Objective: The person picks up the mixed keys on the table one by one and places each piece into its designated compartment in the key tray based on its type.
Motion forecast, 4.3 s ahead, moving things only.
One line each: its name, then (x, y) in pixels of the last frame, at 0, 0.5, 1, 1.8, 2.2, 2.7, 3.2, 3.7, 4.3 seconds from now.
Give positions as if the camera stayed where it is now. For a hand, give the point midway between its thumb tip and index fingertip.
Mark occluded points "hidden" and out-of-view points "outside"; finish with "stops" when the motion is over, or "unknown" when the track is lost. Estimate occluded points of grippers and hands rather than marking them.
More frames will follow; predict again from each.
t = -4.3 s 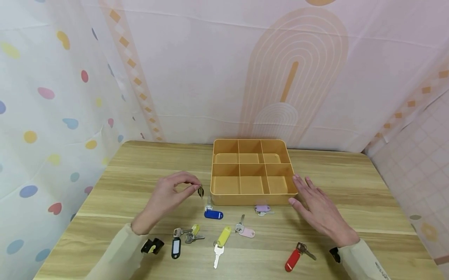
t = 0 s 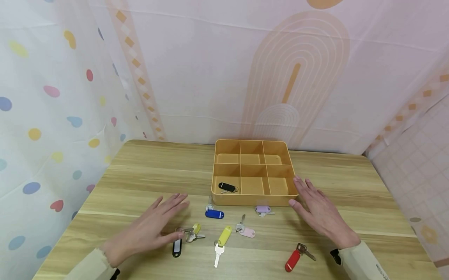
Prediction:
key with black white-label tag: (177, 244) (177, 244) (177, 243) (176, 237) (177, 231) (186, 221) (201, 210) (212, 202) (221, 183)
left hand: (177, 216) (172, 232) (170, 235) (167, 229) (169, 225) (177, 215) (190, 203) (202, 193) (212, 175)

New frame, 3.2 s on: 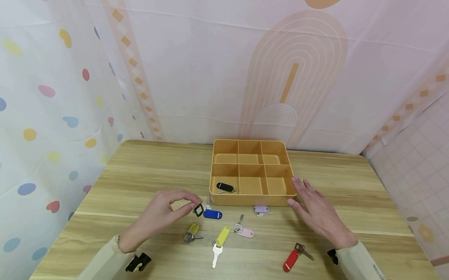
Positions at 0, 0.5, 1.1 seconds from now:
key with black white-label tag: (199, 210) (210, 202) (219, 183)
left hand: (188, 203) (200, 194) (210, 175)

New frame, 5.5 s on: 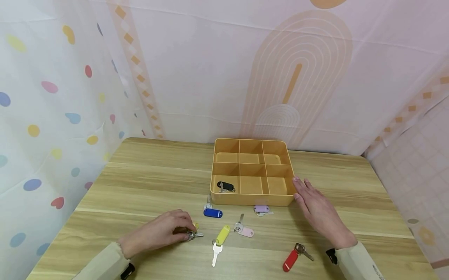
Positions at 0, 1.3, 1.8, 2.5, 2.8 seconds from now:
key with yellow tag: (194, 233) (196, 232) (207, 227) (225, 219) (235, 209)
left hand: (183, 235) (187, 226) (199, 220) (217, 211) (226, 202)

